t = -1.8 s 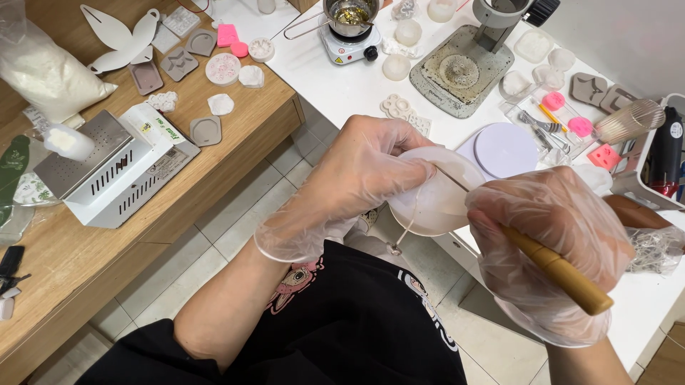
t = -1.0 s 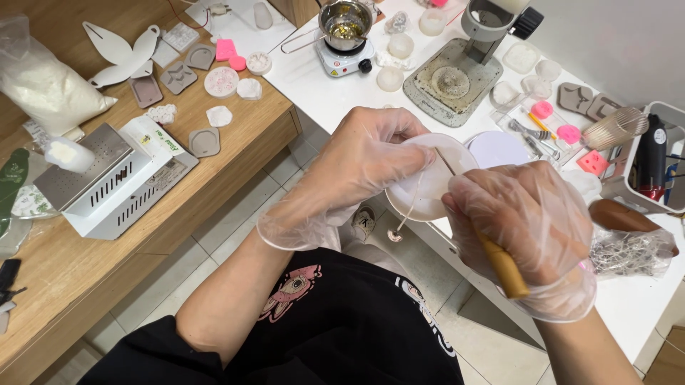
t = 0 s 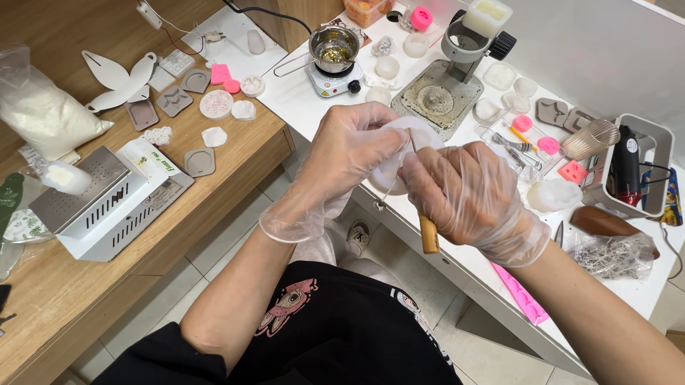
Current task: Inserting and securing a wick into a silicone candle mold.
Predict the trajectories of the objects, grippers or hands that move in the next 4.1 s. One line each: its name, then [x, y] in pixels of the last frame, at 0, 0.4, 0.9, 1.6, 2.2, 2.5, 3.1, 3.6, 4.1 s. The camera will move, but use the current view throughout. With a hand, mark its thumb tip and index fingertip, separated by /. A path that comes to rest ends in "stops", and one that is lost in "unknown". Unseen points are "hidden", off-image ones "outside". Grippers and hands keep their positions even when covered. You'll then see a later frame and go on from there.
translucent round silicone mold: [405, 153] [407, 155] [420, 189] [418, 190] [418, 186] [406, 183] [422, 181] [422, 186] [409, 188]
wooden-handled awl: [424, 203] [426, 218] [440, 271] [440, 251] [439, 253] [431, 246] [536, 209] [482, 195] [519, 199]
candle wick with metal tab: [391, 187] [388, 194] [398, 249] [394, 256] [393, 244] [393, 238] hidden hidden hidden
left hand: [400, 139]/[404, 138] [405, 147]/[410, 127] [419, 207]/[411, 159] [420, 211]/[407, 171] [419, 205]/[409, 172] [397, 189]/[394, 155] [427, 196]/[424, 124] [415, 203]/[436, 137] [410, 206]/[424, 141]
right hand: [406, 174]/[408, 159] [403, 175]/[409, 165] [413, 256]/[432, 248] [425, 236]/[429, 246] [428, 227]/[431, 232] [411, 230]/[417, 235] [468, 190]/[478, 164] [443, 187]/[461, 176] [456, 208]/[455, 172]

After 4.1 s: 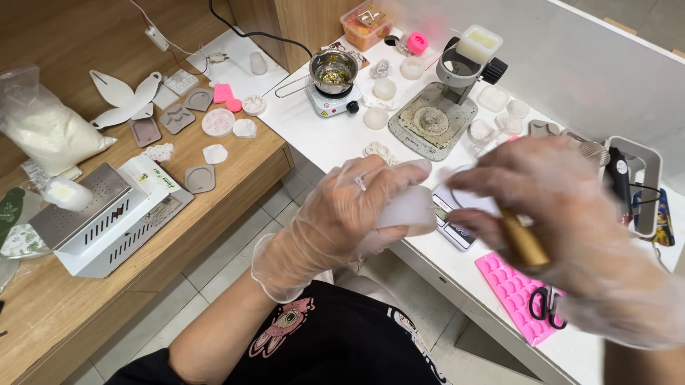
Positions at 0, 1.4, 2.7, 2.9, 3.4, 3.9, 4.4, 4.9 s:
translucent round silicone mold: [408, 211] [437, 199] [414, 212] [415, 215] [414, 217] [418, 219] [416, 215] [421, 211]
wooden-handled awl: [514, 222] [490, 203] [473, 179] [470, 176] [472, 179] [489, 167] [507, 162] [445, 259]
candle wick with metal tab: hidden [436, 217] [412, 216] [414, 219] [423, 207] [430, 192] [426, 185] [416, 179]
left hand: [409, 227]/[421, 166] [251, 197]/[304, 140] [401, 171]/[430, 173] [404, 182]/[424, 180] [405, 192]/[423, 187] [410, 197]/[431, 190] [407, 172]/[432, 172] [412, 172]/[440, 168]
right hand: [453, 231]/[452, 196] [453, 185]/[462, 165] [432, 170]/[425, 166] [432, 172]/[429, 174] [447, 151]/[441, 169] [459, 134]/[456, 154] [478, 124]/[463, 134] [427, 232]/[433, 218]

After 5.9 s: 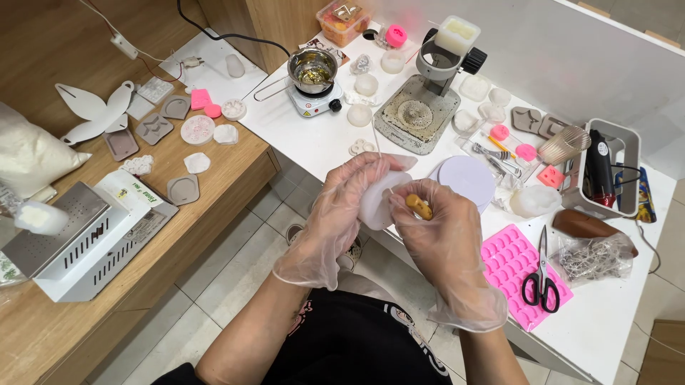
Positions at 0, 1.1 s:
wooden-handled awl: [417, 205] [446, 242]
candle wick with metal tab: [378, 155] [378, 192]
right hand: [395, 204]/[397, 203] [401, 226]/[405, 205]

